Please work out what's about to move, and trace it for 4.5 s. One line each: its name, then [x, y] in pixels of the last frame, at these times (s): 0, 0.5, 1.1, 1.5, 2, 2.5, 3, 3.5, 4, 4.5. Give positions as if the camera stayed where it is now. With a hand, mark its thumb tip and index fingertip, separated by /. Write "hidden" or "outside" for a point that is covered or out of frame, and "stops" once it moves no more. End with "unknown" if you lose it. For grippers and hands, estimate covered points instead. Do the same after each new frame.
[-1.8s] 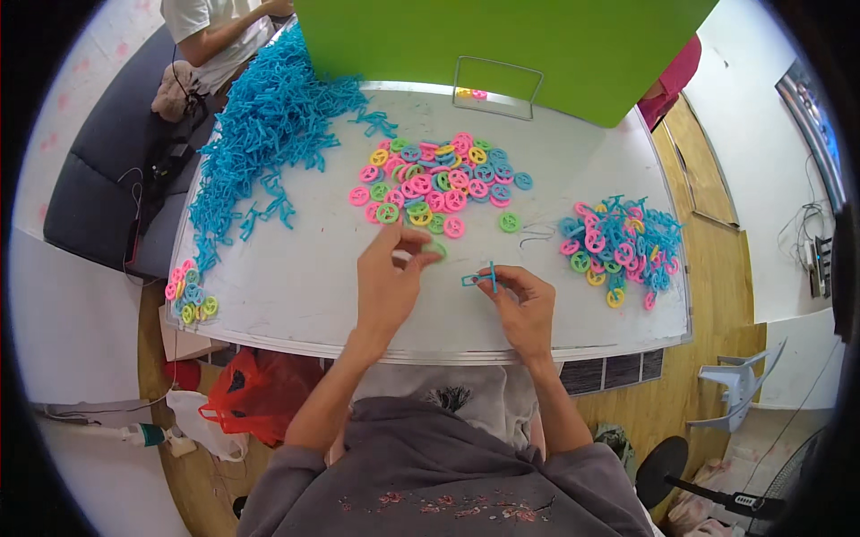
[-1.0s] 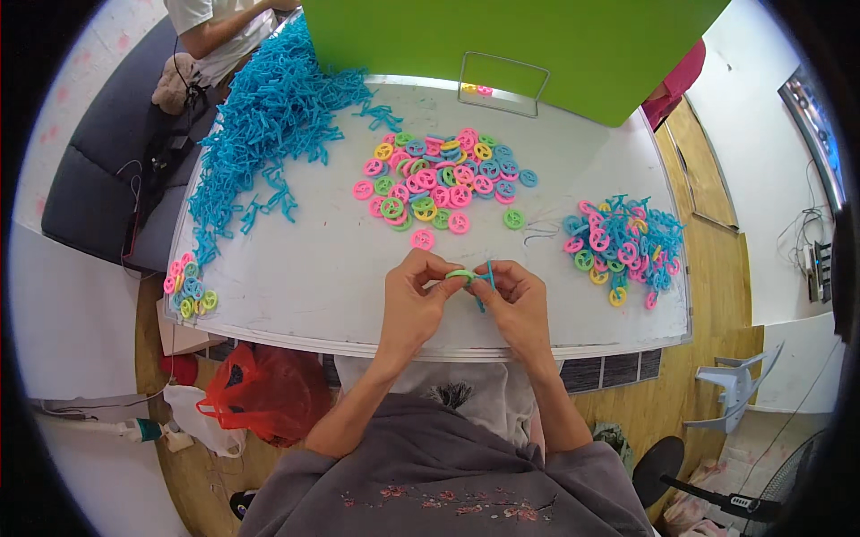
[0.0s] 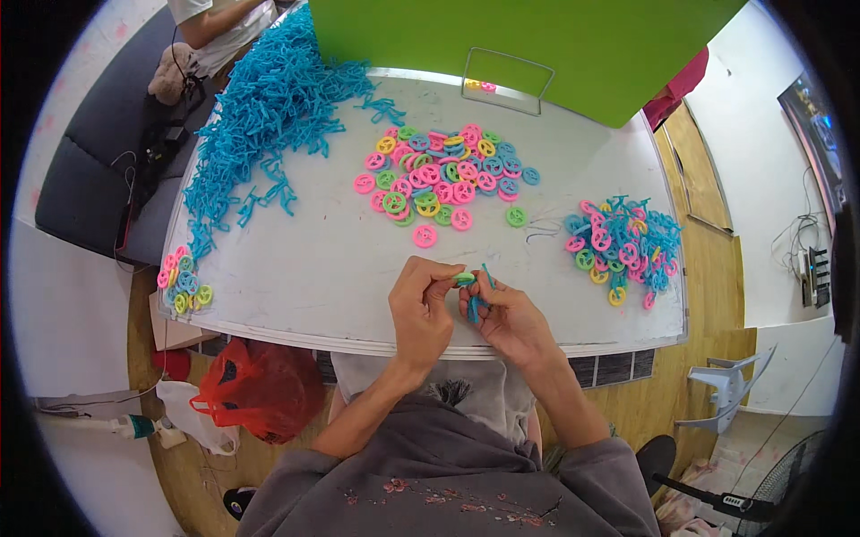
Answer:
blue plastic toy bike frame: [480, 287] [479, 285] [471, 289] [472, 289] [474, 286] [475, 288] [464, 297] [469, 283] [463, 290] [473, 298]
green plastic wheel: [464, 278] [462, 281] [456, 279] [458, 277] [454, 283] [446, 282] [448, 289] [444, 278] [436, 280] [467, 291]
left hand: [440, 277]/[455, 271] [440, 280]/[456, 275] [438, 277]/[451, 274] [439, 279]/[448, 272] [434, 285]/[442, 278] [434, 285]/[442, 275] [426, 292]/[437, 279] [432, 282]/[436, 275] [439, 284]/[444, 279] [456, 294]/[468, 299]
right hand: [485, 270]/[472, 275] [480, 270]/[470, 278] [470, 278]/[458, 281] [475, 273]/[462, 281] [475, 272]/[461, 276] [471, 284]/[464, 277] [463, 284]/[446, 289] [465, 277]/[457, 277] [470, 294]/[465, 278] [480, 297]/[473, 283]

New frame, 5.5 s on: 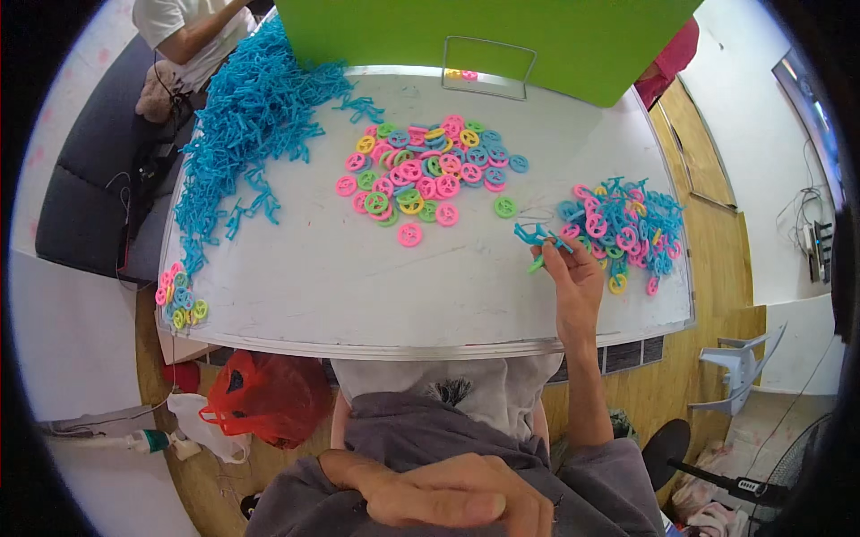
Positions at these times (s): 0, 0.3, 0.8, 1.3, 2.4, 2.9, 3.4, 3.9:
blue plastic toy bike frame: [537, 238] [545, 248] [539, 264] [501, 273] [499, 267] [490, 271] [495, 276] [493, 302]
green plastic wheel: [536, 264] [543, 273] [547, 274] hidden hidden hidden hidden [479, 321]
green plastic wheel: [504, 207] [504, 207] [486, 237] [465, 271] [476, 269] [467, 272] [463, 280] [483, 285]
left hand: [472, 518]/outside [527, 496]/[550, 515] [493, 220]/[502, 202] [469, 270]/[470, 258] [460, 268]/[467, 263] [454, 267]/[461, 260] [459, 285]/[461, 264] [467, 285]/[476, 266]
right hand: [549, 248]/[549, 236] [554, 260]/[555, 247] [553, 267]/[556, 255] [509, 278]/[511, 269] [493, 268]/[491, 270] [488, 274]/[493, 272] [487, 281]/[491, 272] [501, 300]/[498, 280]

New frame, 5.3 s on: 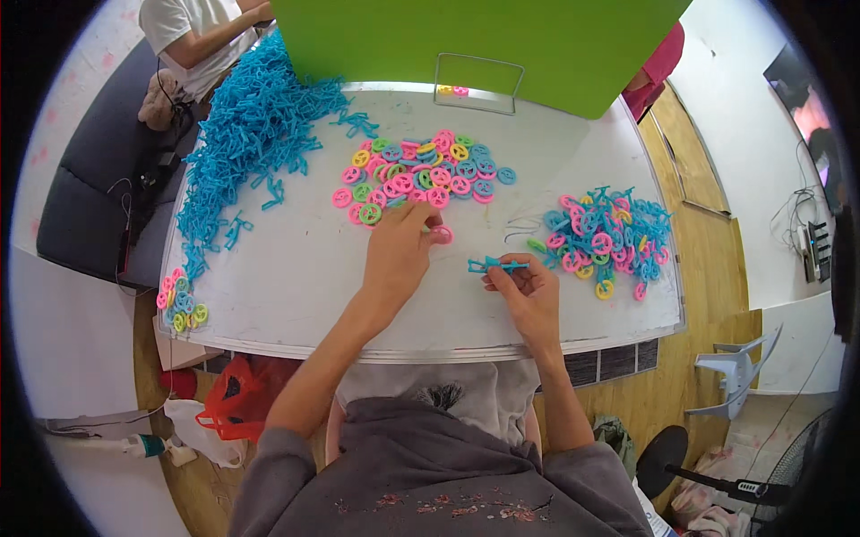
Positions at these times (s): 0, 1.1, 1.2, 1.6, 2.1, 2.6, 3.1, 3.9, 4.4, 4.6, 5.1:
blue plastic toy bike frame: [492, 266] [479, 279] [479, 279] [472, 277] [459, 280] [465, 301] [493, 274] [481, 280] [473, 278] stops
pink plastic wheel: [439, 235] [451, 278] [451, 278] [445, 280] [434, 282] [437, 301] [494, 307] [484, 311] [473, 307] stops
pink plastic wheel: [401, 243] [401, 243] [401, 243] [401, 243] [401, 243] [401, 243] [406, 249] [446, 276] [434, 281] [434, 286] [441, 280]
left hand: [440, 233]/[436, 221] [443, 276]/[441, 276] [443, 276]/[441, 277] [437, 279]/[435, 281] [426, 280]/[424, 278] [437, 298]/[441, 292] [409, 258]/[408, 238] [438, 277]/[440, 260] [422, 279]/[428, 263] [426, 283]/[431, 269] [431, 291]/[436, 267]
right hand: [492, 272]/[495, 262] [473, 284]/[471, 280] [475, 282]/[472, 280] [470, 278]/[464, 279] [458, 285]/[459, 278] [486, 296]/[469, 275] [488, 279]/[487, 265] [467, 277]/[467, 274] [460, 281]/[458, 274] [459, 284]/[456, 277] [459, 278]/[453, 278]

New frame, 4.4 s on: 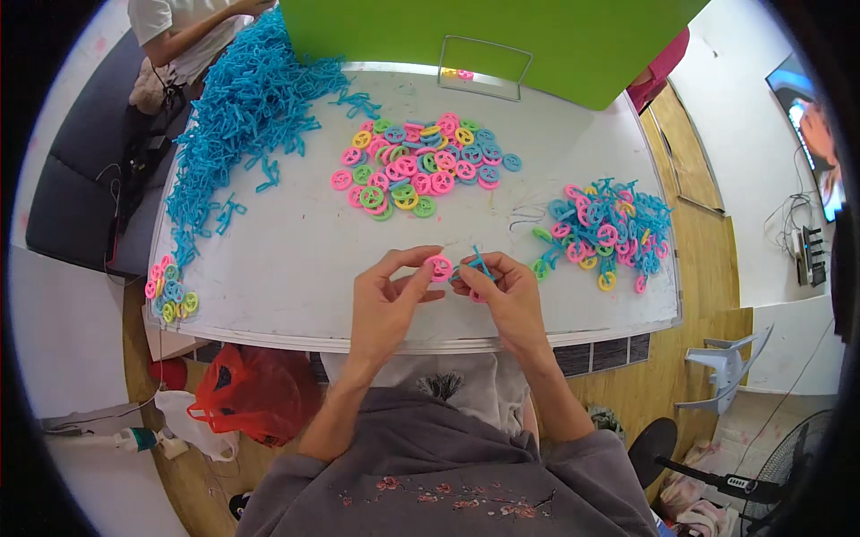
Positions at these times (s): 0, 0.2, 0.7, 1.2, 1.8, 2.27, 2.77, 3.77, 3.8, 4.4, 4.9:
blue plastic toy bike frame: [476, 266] [475, 268] [470, 268] [464, 274] [468, 273] [463, 272] [557, 254] hidden hidden hidden hidden
pink plastic wheel: [438, 268] [438, 273] [446, 268] [440, 269] [444, 266] [439, 271] [530, 255] hidden hidden hidden hidden
blue plastic toy bike frame: [270, 175] [270, 175] [270, 175] [270, 175] [270, 175] [270, 175] [270, 175] [462, 265] [464, 266] [485, 279] [484, 271]
left hand: [427, 266]/[433, 249] [431, 270]/[435, 255] [435, 279]/[441, 254] [429, 273]/[434, 250] [436, 270]/[439, 249] [440, 274]/[440, 264] [404, 264]/[392, 229] [421, 266]/[429, 254] [426, 268]/[433, 256] [440, 254]/[446, 231] [394, 202]/[398, 191]
right hand: [465, 268]/[462, 261] [464, 271]/[460, 264] [463, 266]/[456, 266] [456, 278]/[459, 261] [458, 272]/[463, 264] [462, 282]/[461, 255] [558, 267]/[565, 251] [448, 282]/[449, 257] [452, 281]/[453, 258] [478, 283]/[475, 267] [481, 276]/[485, 253]

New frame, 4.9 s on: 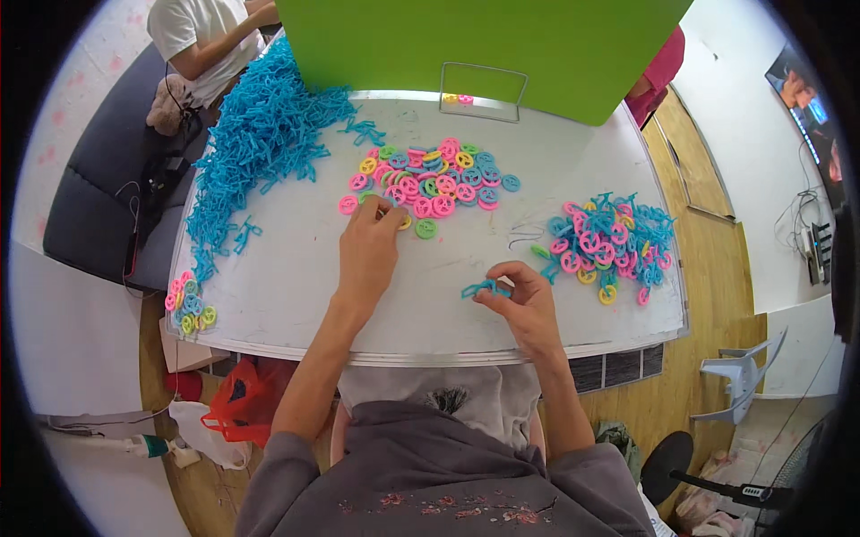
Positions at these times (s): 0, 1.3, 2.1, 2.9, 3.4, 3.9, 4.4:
blue plastic toy bike frame: [486, 289] [482, 292] [470, 292] [473, 284] [478, 283] [478, 289] [464, 303]
left hand: [401, 225]/[403, 215] [441, 289]/[446, 273] [439, 284]/[443, 270] [441, 277]/[445, 263] [445, 277]/[448, 269] [446, 278]/[447, 267] [451, 278]/[459, 268]
right hand: [482, 293]/[485, 271] [469, 296]/[467, 285] [461, 293]/[463, 283] [466, 280]/[464, 276] [468, 280]/[467, 276] [469, 289]/[469, 276] [470, 310]/[462, 279]

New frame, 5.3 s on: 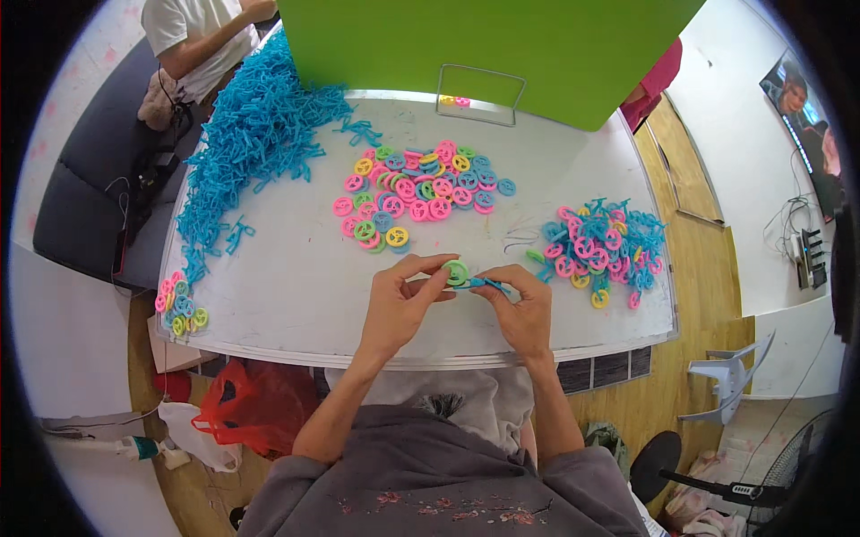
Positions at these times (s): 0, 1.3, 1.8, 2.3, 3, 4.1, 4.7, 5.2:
blue plastic toy bike frame: [480, 283] [474, 282] [475, 281] [471, 281] [462, 285] hidden hidden hidden
green plastic wheel: [454, 273] [444, 282] [452, 281] [447, 281] [434, 289] hidden hidden hidden
blue plastic toy bike frame: [238, 234] [238, 234] [238, 234] [238, 234] [238, 234] hidden [413, 286] [450, 275]
left hand: [443, 272]/[453, 256] [435, 284]/[441, 264] [439, 286]/[446, 265] [436, 289]/[442, 268] [438, 294]/[434, 279] [261, 236]/[258, 231] [396, 270]/[399, 262] [359, 230]/[355, 215]
right hand: [480, 288]/[481, 277] [471, 283]/[467, 281] [469, 282]/[462, 284] [464, 282]/[458, 285] [466, 302]/[472, 289] [590, 252]/[596, 237] [418, 288]/[412, 268] [463, 264]/[453, 255]

